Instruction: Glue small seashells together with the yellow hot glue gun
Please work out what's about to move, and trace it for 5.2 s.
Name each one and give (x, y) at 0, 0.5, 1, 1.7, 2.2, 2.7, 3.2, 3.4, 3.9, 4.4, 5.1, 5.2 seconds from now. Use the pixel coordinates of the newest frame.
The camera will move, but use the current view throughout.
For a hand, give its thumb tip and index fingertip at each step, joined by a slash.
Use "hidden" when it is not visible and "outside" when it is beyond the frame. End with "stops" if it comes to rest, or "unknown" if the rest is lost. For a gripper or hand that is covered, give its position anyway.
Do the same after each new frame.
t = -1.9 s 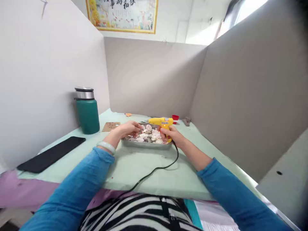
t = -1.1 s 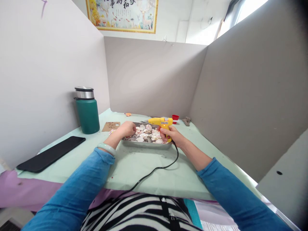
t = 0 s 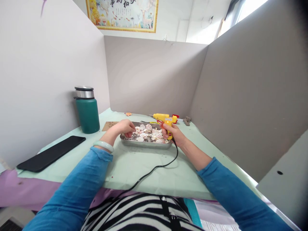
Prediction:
tiny pale seashell: hidden hidden hidden hidden hidden (154, 127) (154, 128) (153, 129) (150, 126) (148, 122) stops
left hand: (136, 132)/(136, 132) (138, 133)/(140, 129) (137, 132)/(140, 132) (145, 126)/(147, 121) (155, 128)/(154, 121) (155, 130)/(155, 127) (154, 126)/(155, 128) (154, 131)/(153, 132) (150, 127)/(150, 125) (148, 124)/(148, 124) stops
right hand: (164, 124)/(161, 126) (164, 125)/(160, 126) (164, 125)/(160, 127) (163, 126)/(161, 127) (155, 126)/(158, 125) (157, 126)/(159, 125) (157, 126)/(159, 124) (155, 129)/(157, 125) (161, 125)/(162, 131) (162, 130)/(161, 132) (161, 131)/(162, 134) (162, 131)/(163, 134)

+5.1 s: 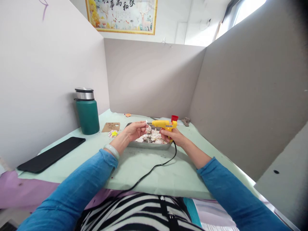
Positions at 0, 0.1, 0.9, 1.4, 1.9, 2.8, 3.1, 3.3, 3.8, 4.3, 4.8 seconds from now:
yellow hot glue gun: (166, 126) (166, 126) (166, 125) (166, 126) (166, 126) (170, 122) (181, 115) (172, 121) (166, 126) stops
right hand: (161, 131)/(161, 135) (161, 132)/(162, 135) (161, 130)/(162, 134) (161, 132)/(162, 135) (161, 131)/(163, 135) (164, 127)/(164, 131) (175, 118)/(173, 122) (166, 125)/(165, 129) (161, 131)/(163, 136) stops

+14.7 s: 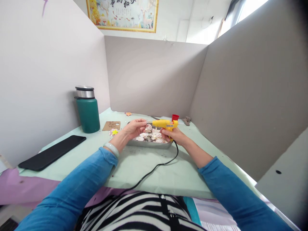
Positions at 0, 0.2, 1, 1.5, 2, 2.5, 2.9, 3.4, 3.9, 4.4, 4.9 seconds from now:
yellow hot glue gun: (167, 125) (166, 125) (167, 125) (167, 125) (167, 125) (163, 129) (161, 136) stops
small white seashell: hidden hidden hidden hidden hidden hidden hidden hidden (151, 120) (151, 126) (151, 126)
left hand: (148, 123)/(147, 123) (148, 123)/(147, 123) (149, 125)/(147, 124) (148, 124)/(147, 124) (148, 123)/(147, 123) (143, 121)/(142, 119) (143, 121)/(142, 120) (142, 120)/(141, 119) (145, 122)/(144, 121) (149, 126)/(149, 124) (151, 127)/(151, 126)
right hand: (162, 131)/(162, 134) (162, 132)/(162, 134) (162, 131)/(161, 133) (162, 131)/(161, 133) (162, 131)/(161, 132) (161, 135)/(163, 129) (157, 132)/(160, 132) (147, 132)/(146, 132) (154, 119)/(149, 117) (154, 125)/(150, 123) (153, 126)/(152, 121)

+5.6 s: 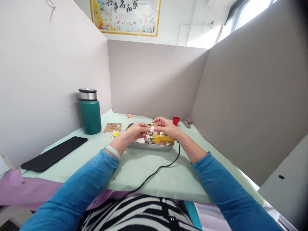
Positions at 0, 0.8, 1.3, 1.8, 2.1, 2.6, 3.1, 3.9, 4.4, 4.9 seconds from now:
right hand: (155, 129)/(154, 124) (154, 127)/(153, 125) (156, 124)/(154, 125) (153, 127)/(151, 129) (154, 129)/(152, 131) (155, 124)/(155, 126) (153, 125)/(157, 127) (152, 127)/(152, 126) stops

